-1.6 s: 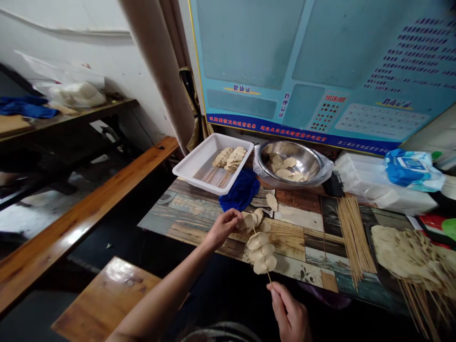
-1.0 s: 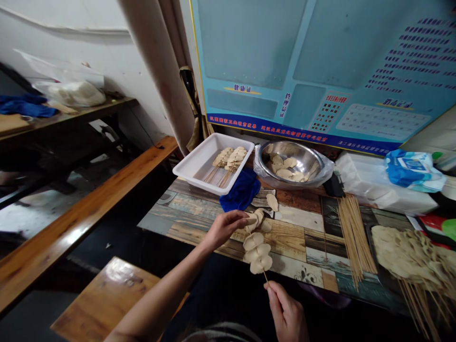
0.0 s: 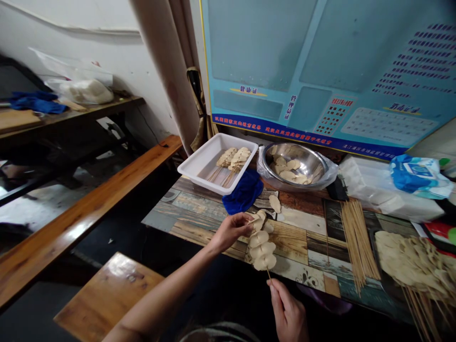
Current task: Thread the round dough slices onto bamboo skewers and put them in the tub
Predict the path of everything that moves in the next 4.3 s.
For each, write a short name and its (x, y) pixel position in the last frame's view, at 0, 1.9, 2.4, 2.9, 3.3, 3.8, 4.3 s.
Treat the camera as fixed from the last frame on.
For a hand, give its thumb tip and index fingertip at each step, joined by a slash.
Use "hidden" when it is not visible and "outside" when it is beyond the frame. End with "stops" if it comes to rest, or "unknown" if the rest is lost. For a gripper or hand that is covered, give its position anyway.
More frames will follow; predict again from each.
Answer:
bamboo skewer with dough slices: (261, 251) (230, 155) hidden hidden hidden hidden hidden
bamboo skewer with dough slices: hidden hidden hidden hidden hidden (281, 254) (266, 253)
left hand: (255, 227)/(254, 222) (229, 163)/(227, 164) (261, 203)/(256, 207) (256, 222)/(253, 222) (253, 218)/(250, 220) (257, 214)/(255, 212) (255, 213)/(255, 212)

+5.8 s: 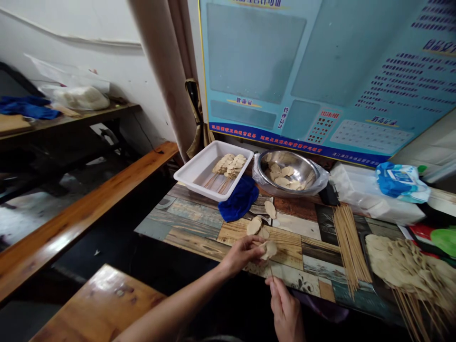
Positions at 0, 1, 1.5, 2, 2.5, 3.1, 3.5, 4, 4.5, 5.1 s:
bamboo skewer with dough slices: (269, 256) (266, 257) (264, 257) (265, 256) (266, 254) (280, 249) (267, 247) (263, 249) (264, 247) (262, 241)
round dough slice: (268, 250) (265, 253) (262, 254) (264, 254) (265, 251) (280, 252) (268, 253) (263, 254) (265, 254) (262, 247)
round dough slice: (254, 225) (254, 223) (262, 228) (258, 227) (263, 233) (277, 237) (265, 238) (261, 240) (261, 240) (260, 235)
left hand: (264, 246)/(263, 242) (250, 217)/(247, 217) (257, 222)/(257, 219) (258, 227)/(258, 222) (263, 234)/(261, 224) (256, 235)/(255, 230) (252, 216)/(250, 219) (256, 221)/(256, 220) (259, 224)/(257, 222) (258, 225)/(256, 222)
right hand: (275, 284)/(264, 279) (275, 288)/(263, 285) (272, 287)/(261, 287) (274, 289)/(263, 284) (274, 287)/(263, 281) (287, 286)/(276, 281) (278, 288)/(267, 280) (273, 287)/(263, 280) (275, 290)/(267, 280) (271, 281)/(263, 275)

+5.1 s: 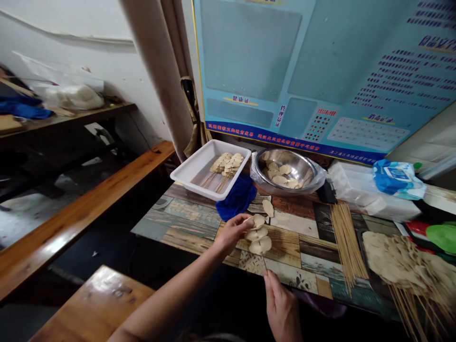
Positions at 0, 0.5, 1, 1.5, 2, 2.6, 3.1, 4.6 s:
bamboo skewer with dough slices: (259, 240) (257, 242) (257, 243) (278, 245) (267, 247) (259, 248) (261, 246) (259, 234)
round dough slice: (260, 246) (259, 250) (259, 252) (280, 255) (270, 262) (263, 262) (265, 261) (262, 250)
round dough slice: (257, 234) (257, 235) (257, 237) (277, 243) (266, 247) (259, 247) (261, 246) (261, 237)
round dough slice: (256, 221) (252, 224) (253, 227) (273, 232) (262, 235) (255, 236) (257, 234) (256, 227)
left hand: (255, 224)/(254, 221) (256, 229)/(256, 227) (257, 229)/(258, 231) (256, 231)/(254, 226) (250, 215)/(246, 216) (251, 213)/(250, 214) (253, 216)/(252, 214) (263, 239)/(263, 231)
right hand: (268, 279)/(260, 274) (267, 284)/(258, 278) (271, 289)/(261, 287) (289, 291)/(280, 282) (283, 297)/(271, 292) (275, 294)/(265, 291) (277, 294)/(267, 284) (271, 283)/(263, 275)

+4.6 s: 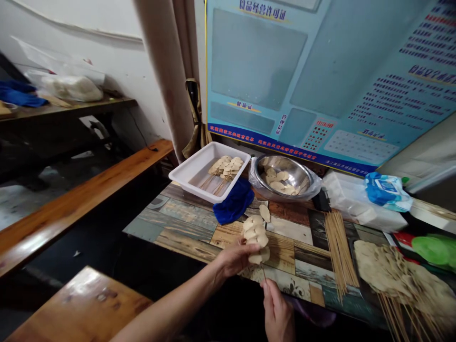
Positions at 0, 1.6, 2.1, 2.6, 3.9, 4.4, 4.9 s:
bamboo skewer with dough slices: (256, 239) hidden (225, 163) (225, 163) hidden hidden hidden
bamboo skewer with dough slices: hidden hidden hidden hidden (322, 232) (253, 247) (252, 247)
round dough slice: (264, 213) (264, 213) (264, 213) (265, 214) (243, 223) (242, 221) (249, 227)

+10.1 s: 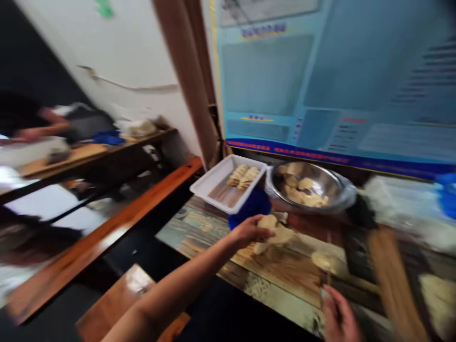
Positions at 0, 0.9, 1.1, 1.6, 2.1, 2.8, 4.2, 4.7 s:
bamboo skewer with dough slices: hidden (315, 285) (309, 288) (281, 284) (280, 282) (278, 280) (277, 275) (277, 275)
round dough slice: hidden (315, 284) (309, 287) (279, 283) (279, 280) stops
round dough slice: (267, 224) (263, 227) (262, 227) (273, 239) (275, 246) (275, 249) (275, 263) (277, 262)
left hand: (278, 237)/(278, 226) (279, 243)/(282, 238) (282, 243)/(282, 243) (271, 236)/(271, 233) (270, 241)/(271, 237) (271, 250)/(271, 241) (268, 236)/(269, 233) (268, 240)/(271, 236)

